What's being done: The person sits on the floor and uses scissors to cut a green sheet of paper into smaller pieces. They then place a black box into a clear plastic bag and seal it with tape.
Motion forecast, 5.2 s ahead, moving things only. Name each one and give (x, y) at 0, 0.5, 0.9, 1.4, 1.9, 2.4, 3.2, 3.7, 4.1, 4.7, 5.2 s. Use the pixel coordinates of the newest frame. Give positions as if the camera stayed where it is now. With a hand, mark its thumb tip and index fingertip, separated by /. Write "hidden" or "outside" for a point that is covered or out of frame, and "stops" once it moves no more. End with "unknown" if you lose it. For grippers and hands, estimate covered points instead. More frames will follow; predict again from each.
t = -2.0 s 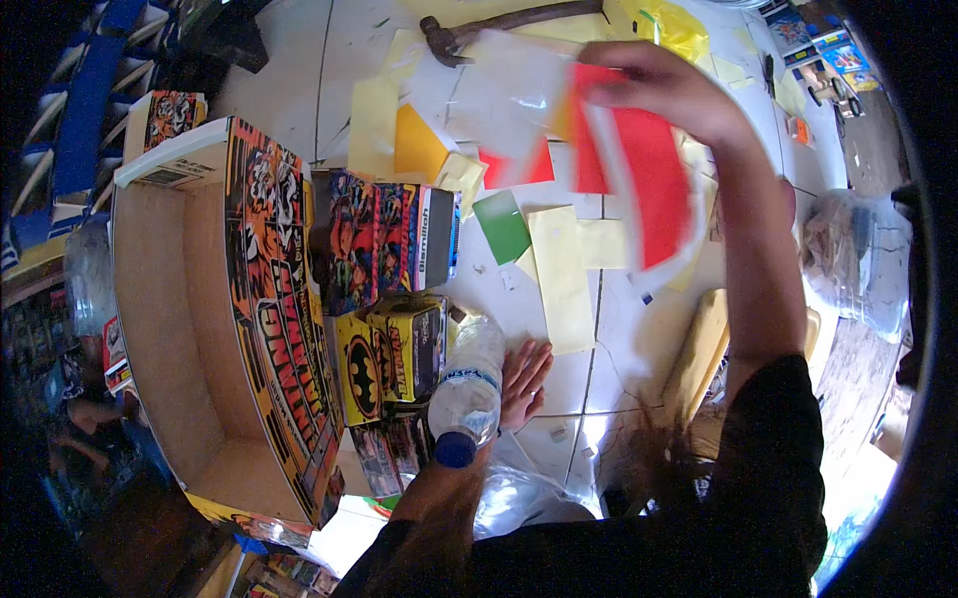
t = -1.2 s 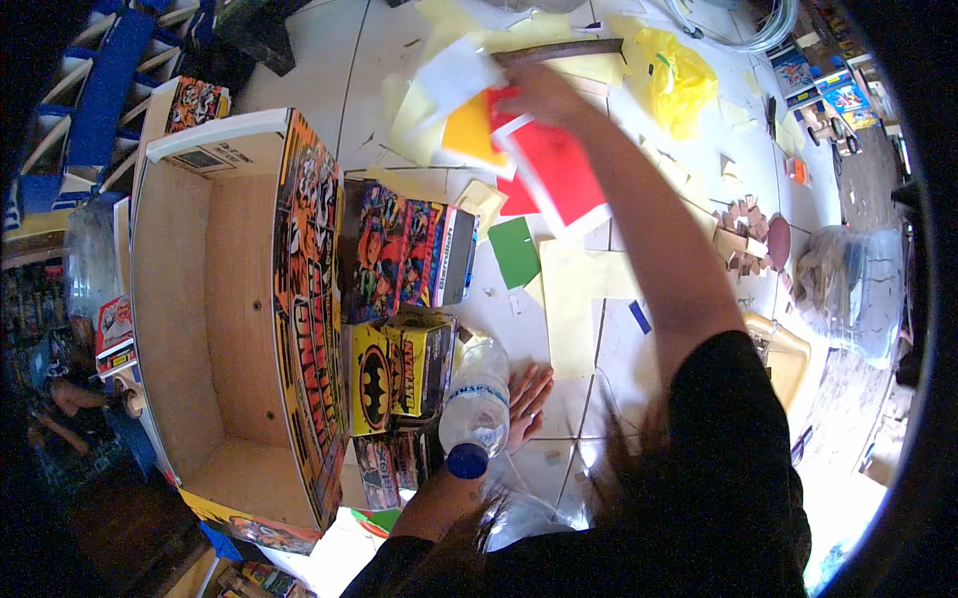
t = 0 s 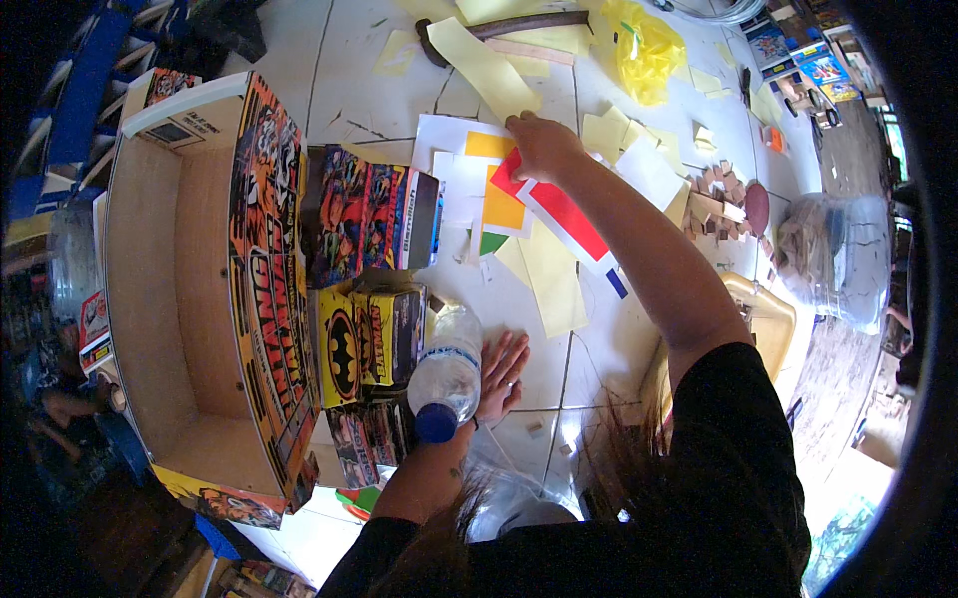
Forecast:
bunch of red and yellow sticker sheets: (546, 206) (648, 162) (550, 252) (525, 259) (527, 268) (551, 224) (625, 371) (735, 477) outside (253, 460) (247, 460)
yellow sticker sheet on white backing: (503, 202) (581, 118) (514, 283) (489, 257) (505, 282) (496, 210) (586, 365) (697, 497) outside (226, 444) (230, 479)
small green sticker piece: (493, 242) (493, 242) (493, 242) (480, 229) (469, 219) (495, 152) (590, 328) hidden hidden hidden (256, 411)
left hand: (517, 385)/(528, 349) (518, 384)/(530, 348) (519, 386)/(521, 365) (517, 386)/(520, 363) (520, 380)/(521, 357) (518, 380)/(517, 357) (517, 378)/(521, 347) (537, 351)/(539, 324) (409, 525)/(390, 512) (344, 517)/(328, 534) (344, 519)/(327, 536)
right hand: (520, 177)/(515, 128) (635, 105)/(635, 92) (514, 224)/(482, 197) (494, 206)/(492, 187) (491, 230)/(475, 186) (516, 150)/(514, 125) (598, 331)/(598, 310) (772, 488)/(775, 462) outside/(610, 586) (241, 400)/(259, 388) (311, 484)/(302, 463)

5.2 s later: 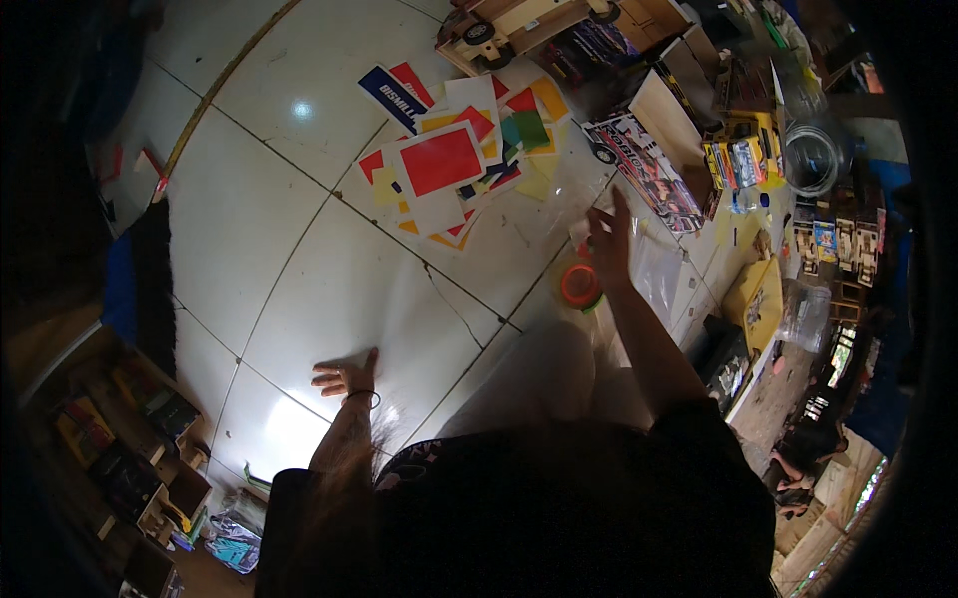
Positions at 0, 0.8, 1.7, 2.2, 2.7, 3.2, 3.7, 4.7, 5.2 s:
bunch of red and yellow sticker sheets: (440, 161) (440, 161) (440, 161) (440, 161) (440, 161) (408, 183) (360, 207) stops
yellow sticker sheet on white backing: (442, 124) (442, 124) (442, 124) (442, 124) (442, 124) (442, 124) (442, 124) (442, 124) (400, 206)
left hand: (374, 348)/(313, 370) (355, 389)/(319, 349) (323, 385)/(310, 356) (316, 376)/(303, 349) (264, 399)/(240, 401) (252, 396)/(237, 382) (252, 399)/(240, 383) (256, 397)/(244, 384) (264, 400)/(249, 387)
right hand: (589, 216)/(614, 189) (615, 469)/(606, 460) (651, 536)/(614, 495) (557, 360)/(578, 327) (430, 256)/(442, 204) (475, 170)/(485, 145) (488, 168)/(506, 138) (428, 169)/(433, 140) (426, 160)/(434, 145)

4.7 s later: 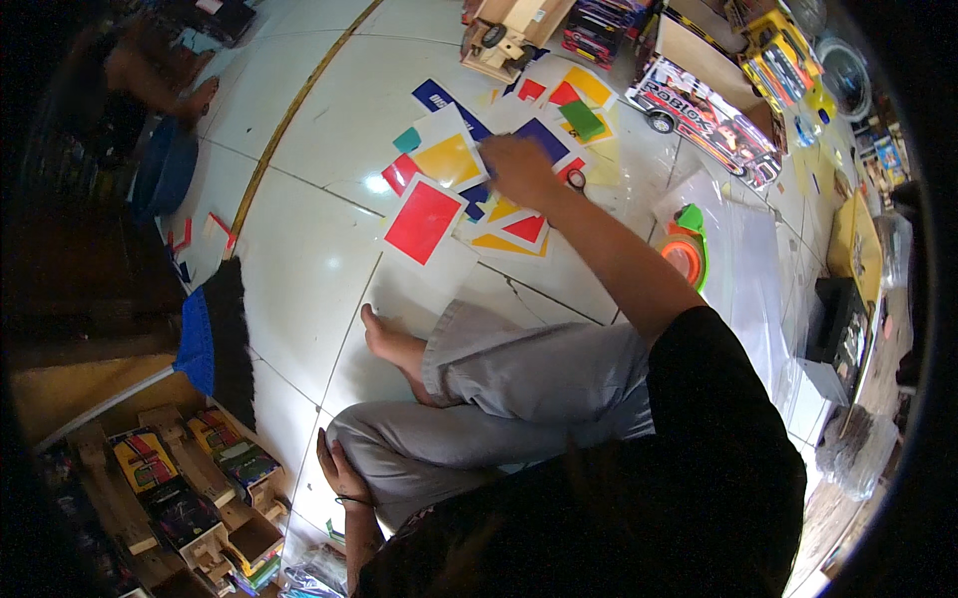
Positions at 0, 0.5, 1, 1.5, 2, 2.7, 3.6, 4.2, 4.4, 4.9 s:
teal green sheet on white backing: hidden hidden hidden hidden hidden hidden (481, 180) (569, 150) (584, 142) (497, 344)
pale yellow backing strip with blue scraps: hidden hidden hidden hidden hidden hidden hidden (510, 124) (512, 145) (433, 268)
teal text sticker: (407, 141) (407, 141) (407, 141) (415, 147) (406, 118) (376, 78) stops
yellow sticker sheet on white backing: (446, 160) (483, 185) (569, 245) stops
left hand: (332, 442)/(322, 430) (340, 445)/(326, 432) (345, 446)/(332, 432) (347, 447)/(334, 432) (347, 447)/(330, 432) (345, 447)/(330, 433) (333, 443)/(323, 429) (359, 430)/(294, 428) (443, 392)/(371, 361) (431, 291)/(363, 263)
right hand: (489, 181)/(487, 152) (485, 173)/(489, 158) (436, 164)/(442, 134) (434, 152)/(424, 125) (442, 81)/(438, 64) (438, 144)/(444, 114) (505, 195)/(510, 168) (606, 133)/(606, 119) (639, 147)/(642, 129) (546, 326)/(547, 295)

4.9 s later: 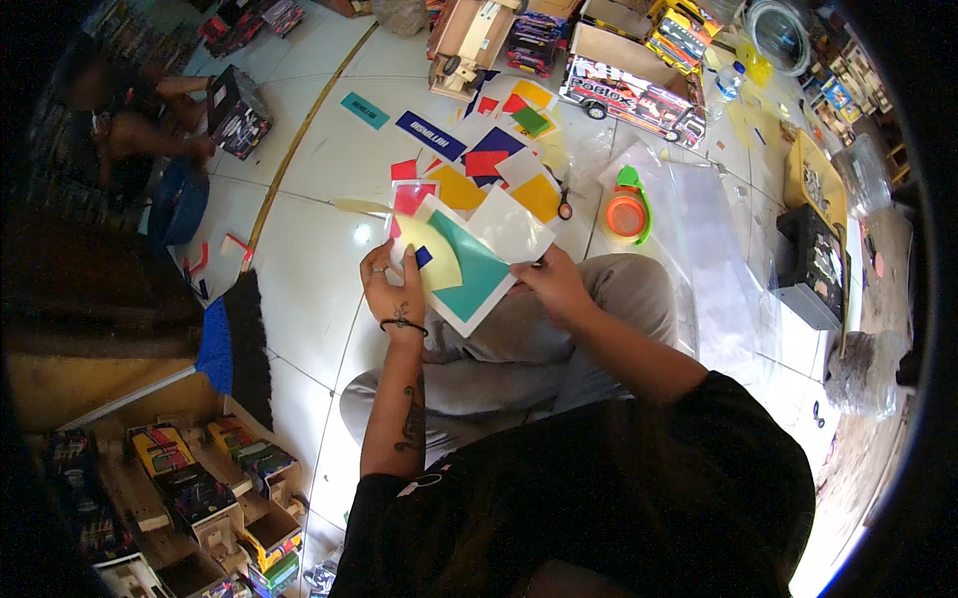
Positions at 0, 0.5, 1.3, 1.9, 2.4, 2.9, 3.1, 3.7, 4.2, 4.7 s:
teal green sheet on white backing: (469, 266) (485, 313) (449, 352) (391, 331) (351, 381) (372, 348) (370, 367) (420, 342) (413, 400) (371, 296)
pale yellow backing strip with blue scraps: (424, 251) (460, 238) (571, 206) (749, 347) stops
black scissors: (563, 199) (563, 199) (563, 199) (563, 199) (574, 176) (588, 146) (695, 199) (667, 300) (678, 299) (694, 253)
left hand: (420, 251)/(368, 233) (409, 288)/(425, 317) (413, 356)/(421, 345) (374, 348)/(373, 333) (336, 395)/(340, 383) (352, 366)/(358, 352) (354, 381)/(359, 366) (414, 372)/(400, 353) (392, 432)/(370, 405) (348, 321)/(336, 304)
right hand: (512, 265)/(510, 244) (520, 268)/(536, 197) (568, 171)/(559, 169) (711, 215)/(724, 189) (560, 194)/(566, 192) (627, 139)/(619, 136) (724, 163)/(712, 162) (674, 328)/(681, 311) (689, 341)/(693, 330) (675, 295)/(663, 283)

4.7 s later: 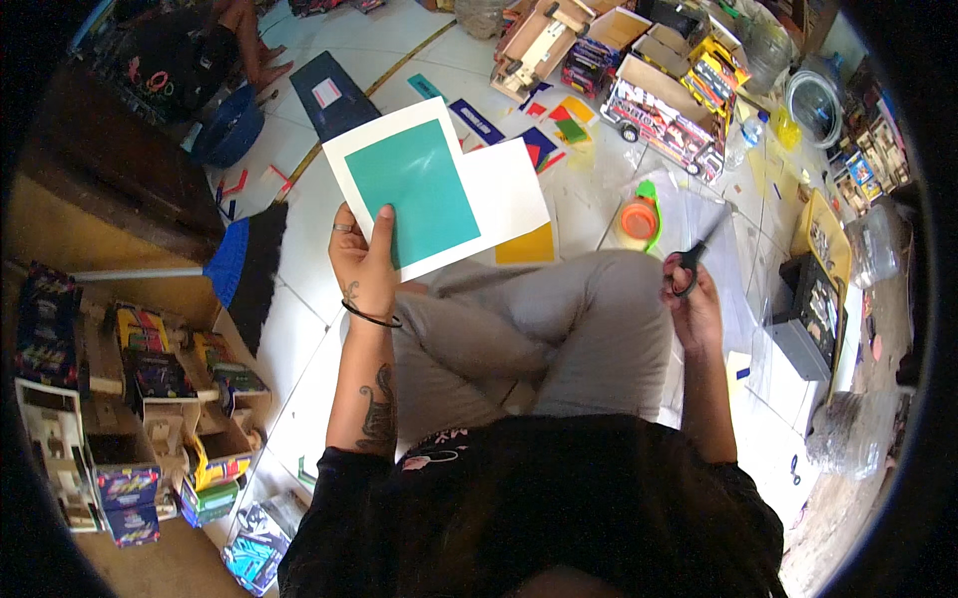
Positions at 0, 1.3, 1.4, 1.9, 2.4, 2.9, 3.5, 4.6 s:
teal green sheet on white backing: (413, 193) (458, 188) (427, 172) (387, 162) (397, 165) (395, 163) (403, 166) (411, 165)
black scissors: (695, 254) (517, 145) (516, 139) (468, 192) (474, 190) stops
left hand: (387, 206)/(380, 194) (427, 195)/(424, 196) (397, 188)/(396, 187) (360, 182)/(354, 184) (369, 184)/(361, 184) (368, 185)/(359, 184) (374, 187)/(366, 186) (382, 181)/(375, 184)
right hand: (672, 268)/(662, 259) (503, 179)/(519, 156) (500, 181)/(514, 166) (473, 238)/(494, 226) (477, 233)/(495, 220) (479, 234)/(501, 221) (473, 229)/(501, 220) (472, 223)/(498, 213)

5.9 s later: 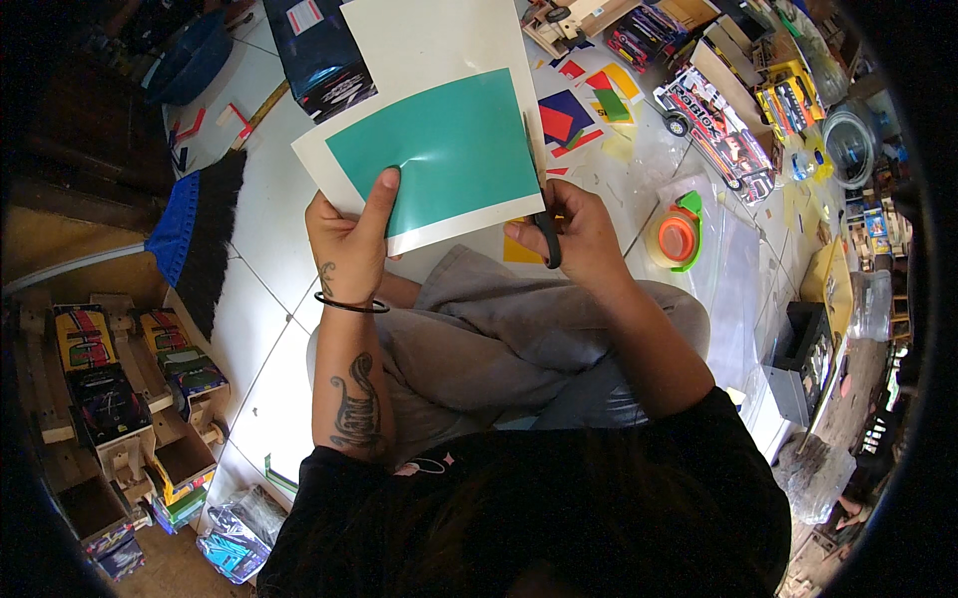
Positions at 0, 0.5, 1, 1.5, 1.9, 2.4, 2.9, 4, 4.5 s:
teal green sheet on white backing: (437, 151) (450, 160) (462, 164) (469, 170) (476, 174) (485, 179) (488, 184) (466, 160) (429, 160)
black scissors: (545, 212) (552, 214) (559, 214) (564, 209) (568, 201) (571, 126) (572, 119) (631, 150) (611, 159)
left hand: (394, 167)/(378, 163) (405, 175)/(390, 168) (418, 180)/(402, 175) (427, 189)/(411, 176) (436, 191)/(417, 180) (445, 190)/(433, 186) (446, 190)/(434, 184) (417, 170)/(440, 166) (419, 175)/(416, 181)
right hand: (504, 232)/(536, 219) (509, 228)/(524, 197) (515, 221)/(547, 212) (531, 212)/(553, 211) (534, 205)/(553, 208) (538, 202)/(558, 208) (536, 200)/(560, 205) (579, 160)/(610, 133) (561, 169)/(595, 140)

